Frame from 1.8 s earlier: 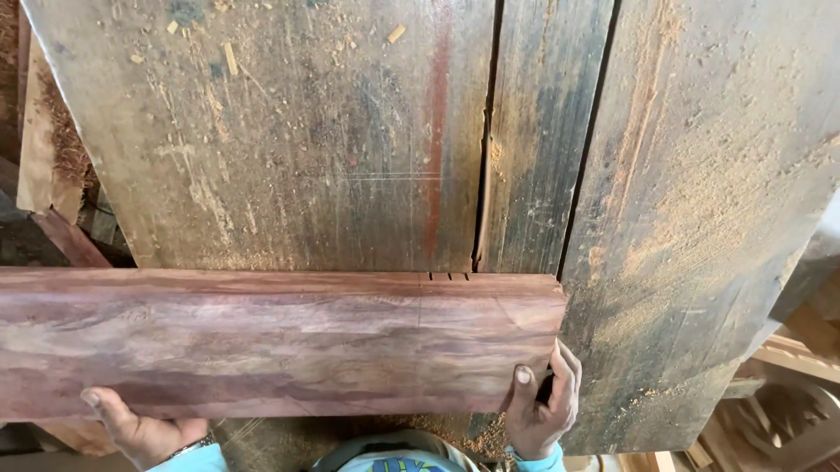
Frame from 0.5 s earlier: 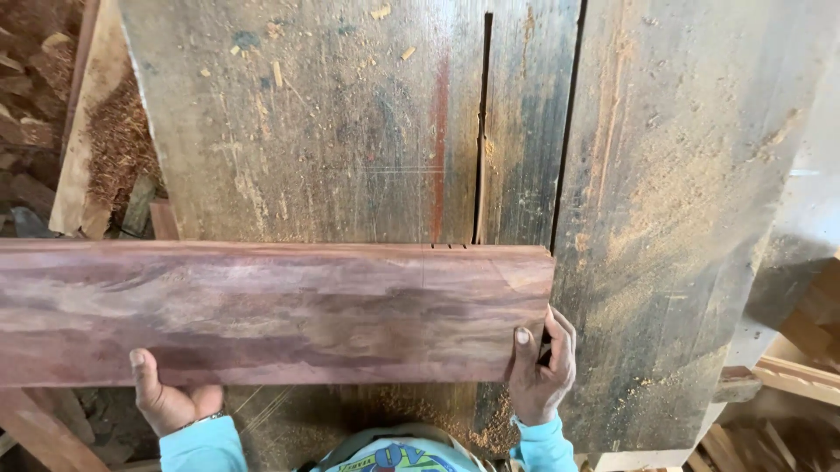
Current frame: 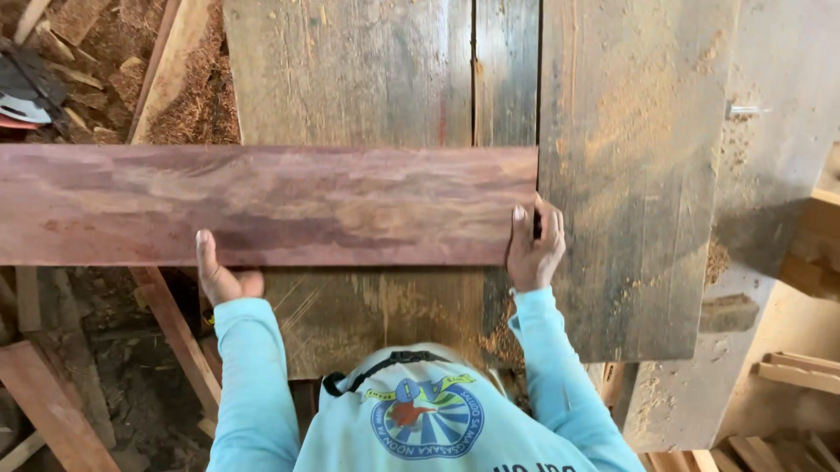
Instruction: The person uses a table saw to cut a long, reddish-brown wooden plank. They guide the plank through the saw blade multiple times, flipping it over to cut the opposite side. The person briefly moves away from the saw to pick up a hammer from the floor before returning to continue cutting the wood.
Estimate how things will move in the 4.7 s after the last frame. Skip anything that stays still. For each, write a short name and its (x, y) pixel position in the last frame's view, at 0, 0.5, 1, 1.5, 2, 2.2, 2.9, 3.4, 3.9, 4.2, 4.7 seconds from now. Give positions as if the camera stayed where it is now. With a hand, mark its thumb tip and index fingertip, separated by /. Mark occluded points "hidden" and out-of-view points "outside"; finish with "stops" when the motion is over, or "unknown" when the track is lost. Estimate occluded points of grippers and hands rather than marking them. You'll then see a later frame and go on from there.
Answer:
long reddish-brown wooden plank: (249, 206) (258, 197) (244, 193) (246, 190) (243, 184) (244, 183) (238, 170) (234, 158) (231, 154) stops
left hand: (205, 238)/(203, 229) (200, 223)/(202, 208) (201, 214)/(198, 206) (202, 214)/(199, 204) (198, 207)/(196, 198) (197, 204)/(195, 197) (193, 195)/(190, 184) (190, 184)/(186, 173) (189, 179)/(183, 171) stops
right hand: (519, 210)/(533, 200) (520, 199)/(535, 189) (521, 192)/(538, 182) (521, 187)/(538, 176) (521, 179)/(538, 167) (521, 177)/(536, 165) (521, 165)/(537, 152) (522, 154)/(539, 143) (520, 146)/(538, 133) (521, 144)/(538, 131) (521, 138)/(539, 126)

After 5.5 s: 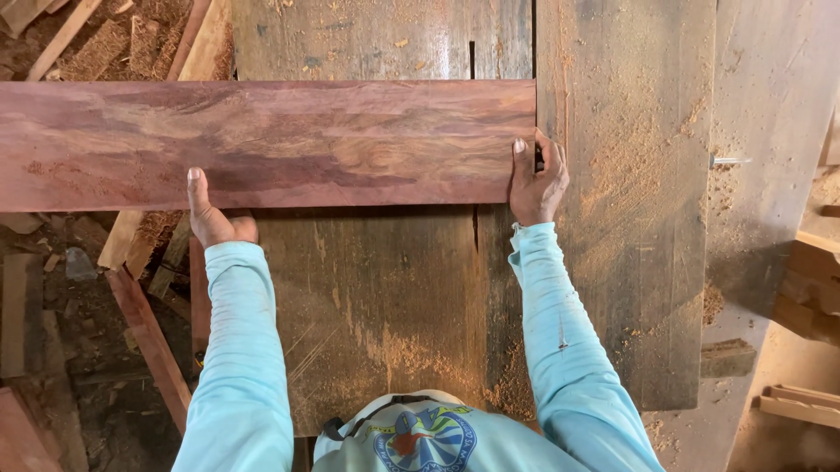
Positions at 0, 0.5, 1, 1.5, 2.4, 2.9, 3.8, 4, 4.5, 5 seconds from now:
long reddish-brown wooden plank: (247, 144) (246, 137) (240, 108) (228, 81) (275, 319) (261, 361) (289, 334) (292, 323) (330, 334) (347, 314)
left hand: (198, 173)/(192, 168) (192, 166)/(190, 161) (186, 137)/(185, 133) (179, 108)/(181, 105) (197, 333)/(201, 332) (180, 359)/(168, 358) (259, 362)/(222, 332) (265, 347)/(225, 317) (275, 330)/(217, 371) (294, 333)/(240, 350)
right hand: (519, 141)/(534, 133) (516, 129)/(533, 121) (514, 96)/(527, 90) (512, 52)/(519, 45) (569, 342)/(576, 315) (553, 382)/(545, 369) outside unknown

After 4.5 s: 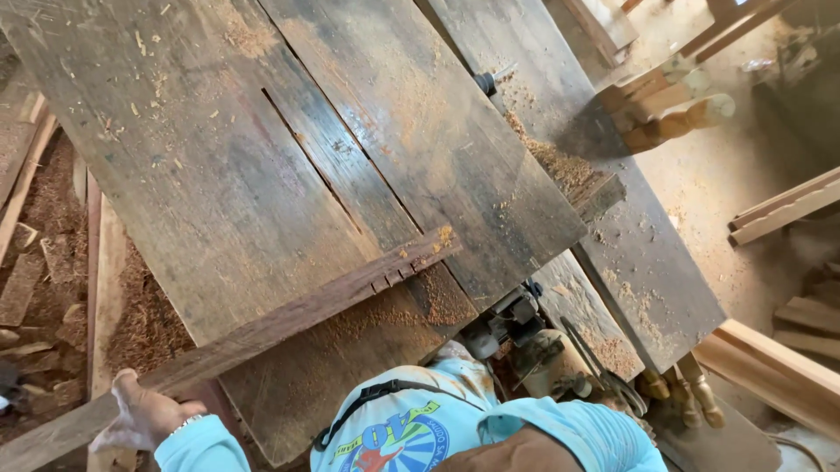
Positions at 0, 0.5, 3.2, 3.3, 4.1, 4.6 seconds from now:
long reddish-brown wooden plank: (203, 364) (215, 341) hidden hidden (377, 44) (359, 300)
left hand: (125, 375)/(94, 449) (148, 370)/(116, 421) outside outside outside outside
right hand: outside (503, 459)/(471, 434) unknown

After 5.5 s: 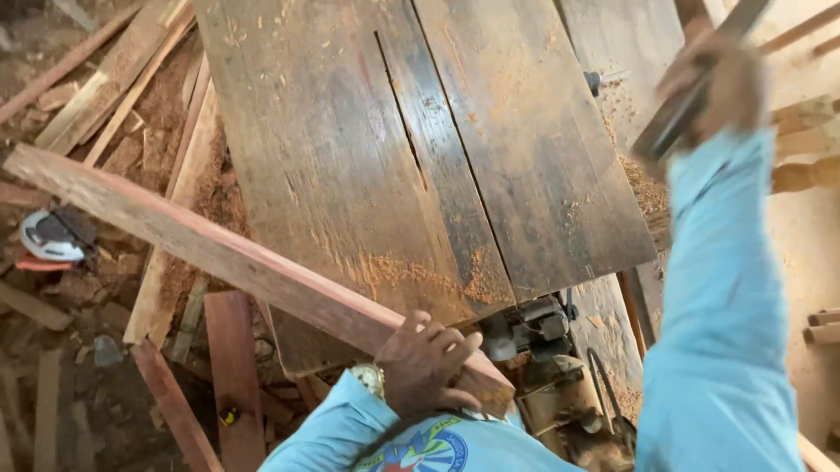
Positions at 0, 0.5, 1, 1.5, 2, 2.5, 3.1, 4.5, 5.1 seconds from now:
long reddish-brown wooden plank: (256, 271) (241, 258) (223, 260) (246, 251) (276, 227) (295, 294) (298, 337) outside (338, 385)
left hand: (477, 411)/(472, 337) (444, 378)/(449, 356) (438, 380)/(439, 362) (438, 383)/(442, 360) (336, 423)/(335, 404) outside/(366, 457) outside unknown

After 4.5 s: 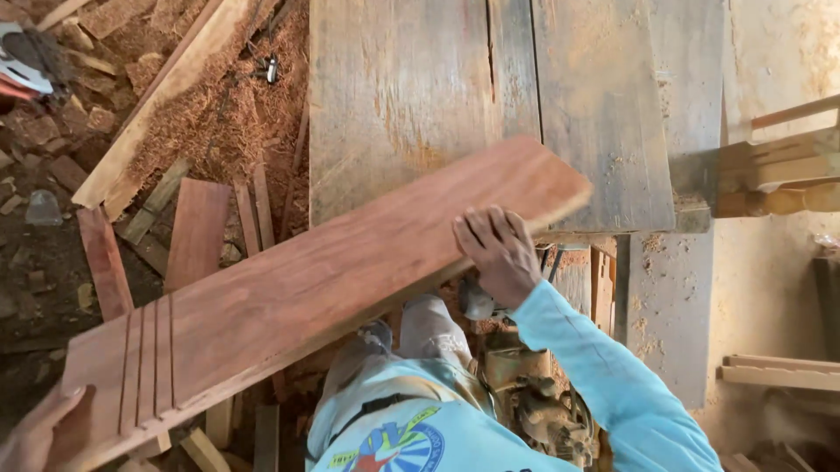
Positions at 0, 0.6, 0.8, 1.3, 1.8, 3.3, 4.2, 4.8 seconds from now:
long reddish-brown wooden plank: (328, 282) (359, 146) (346, 95) (339, 39) (333, 9) outside outside outside
right hand: (477, 248)/(458, 216) (548, 149)/(540, 96) (522, 69)/(536, 24) outside (615, 3)/(620, 5) outside (570, 23)/outside (569, 14)/outside

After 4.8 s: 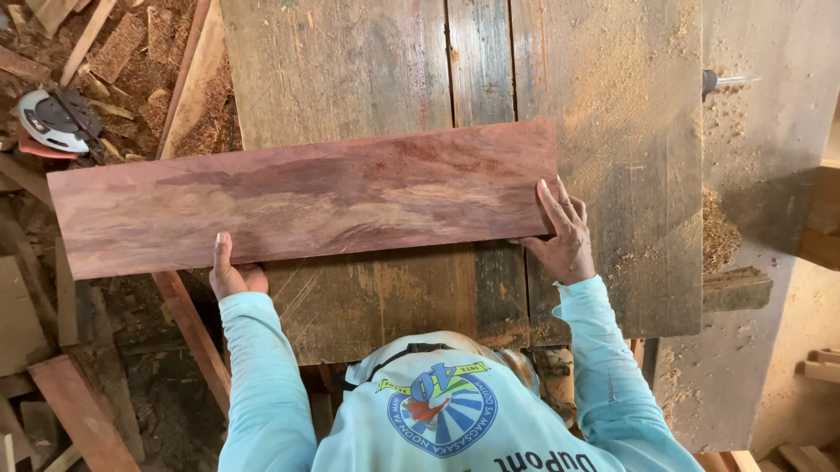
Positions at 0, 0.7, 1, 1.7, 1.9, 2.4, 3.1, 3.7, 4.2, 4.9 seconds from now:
long reddish-brown wooden plank: (304, 199) (304, 199) (303, 197) (300, 187) (299, 185) (299, 176) (301, 163) (298, 145) (295, 125) (294, 114)
left hand: (223, 234)/(224, 234) (221, 237)/(225, 233) (223, 235)/(225, 232) (220, 226)/(223, 222) (222, 224)/(224, 222) (219, 215)/(220, 211) (219, 202)/(219, 197) (213, 188)/(215, 182) (213, 167)/(212, 165) (213, 158)/(210, 156)
right hand: (516, 244)/(540, 183) (518, 240)/(539, 178) (519, 238)/(540, 175) (519, 229)/(542, 166) (518, 226)/(542, 162) (517, 220)/(543, 154) (522, 205)/(546, 136) (515, 189)/(546, 120) (510, 172)/(545, 102) (512, 158)/(545, 84)

